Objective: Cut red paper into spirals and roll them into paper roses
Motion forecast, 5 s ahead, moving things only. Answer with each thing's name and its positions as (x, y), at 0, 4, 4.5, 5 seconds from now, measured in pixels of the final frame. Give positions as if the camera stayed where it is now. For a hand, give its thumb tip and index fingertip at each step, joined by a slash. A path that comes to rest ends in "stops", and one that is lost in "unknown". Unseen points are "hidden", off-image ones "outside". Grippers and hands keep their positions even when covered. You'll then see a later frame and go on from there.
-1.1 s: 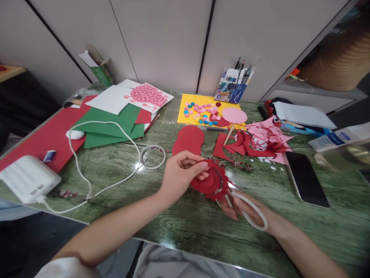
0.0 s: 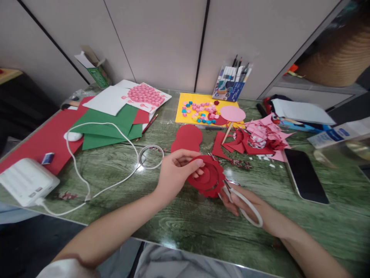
red paper spiral with scalloped edge: (207, 177) (184, 199) (186, 198) (206, 183)
left hand: (203, 161)/(200, 157) (199, 188)/(203, 185) (200, 184)/(202, 180) (206, 165)/(200, 161)

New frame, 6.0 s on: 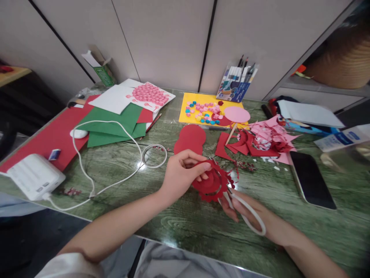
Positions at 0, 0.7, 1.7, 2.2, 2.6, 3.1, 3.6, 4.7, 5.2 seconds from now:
red paper spiral with scalloped edge: (212, 181) (211, 180) (191, 191) (195, 188) (191, 192) (187, 200) (183, 205) (195, 190) (208, 178)
white-handled scissors: (236, 205) (237, 202) (239, 206) (240, 208) (241, 210) (240, 218) hidden (241, 207) (239, 204)
left hand: (211, 165)/(205, 163) (211, 165)/(205, 162) (205, 182)/(204, 177) (206, 174)/(204, 171) (204, 182)/(204, 178) (203, 192)/(203, 190) (200, 200)/(202, 198) (206, 178)/(206, 175) (211, 165)/(207, 162)
right hand: (229, 199)/(232, 214) (229, 199)/(234, 214) (238, 215)/(230, 212) unknown

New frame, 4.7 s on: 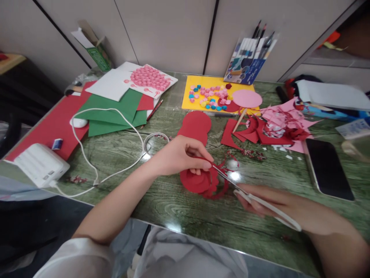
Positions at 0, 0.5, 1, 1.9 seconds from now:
red paper spiral with scalloped edge: (200, 180) (214, 166) stops
white-handled scissors: (250, 197) (248, 194) (248, 194) (245, 191)
left hand: (212, 167)/(212, 163) (218, 153)/(214, 149) stops
right hand: (246, 203)/(240, 205) (249, 193)/(243, 208) (239, 190)/(238, 205) (236, 189)/(239, 202)

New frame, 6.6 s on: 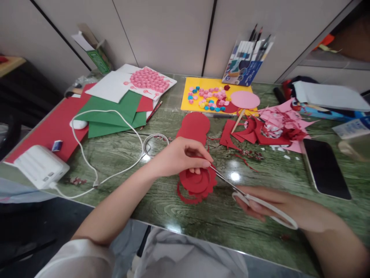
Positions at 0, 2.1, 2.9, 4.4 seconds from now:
red paper spiral with scalloped edge: (197, 181) (214, 163) (215, 161) (209, 168)
white-handled scissors: (249, 198) (243, 191) (244, 186) (246, 187)
left hand: (212, 165)/(212, 164) (211, 150)/(205, 147) (212, 150)/(208, 143) (213, 154)/(213, 148)
right hand: (247, 202)/(240, 208) (240, 189)/(232, 201) (233, 183)/(238, 198) (240, 188)/(244, 202)

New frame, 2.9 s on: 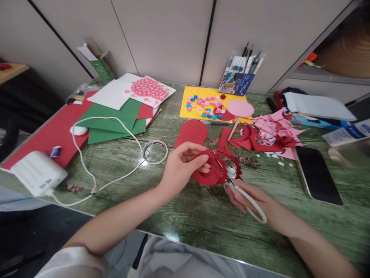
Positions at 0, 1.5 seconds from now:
red paper spiral with scalloped edge: (212, 168) (206, 175)
right hand: (229, 190)/(235, 204) (236, 194)/(240, 209)

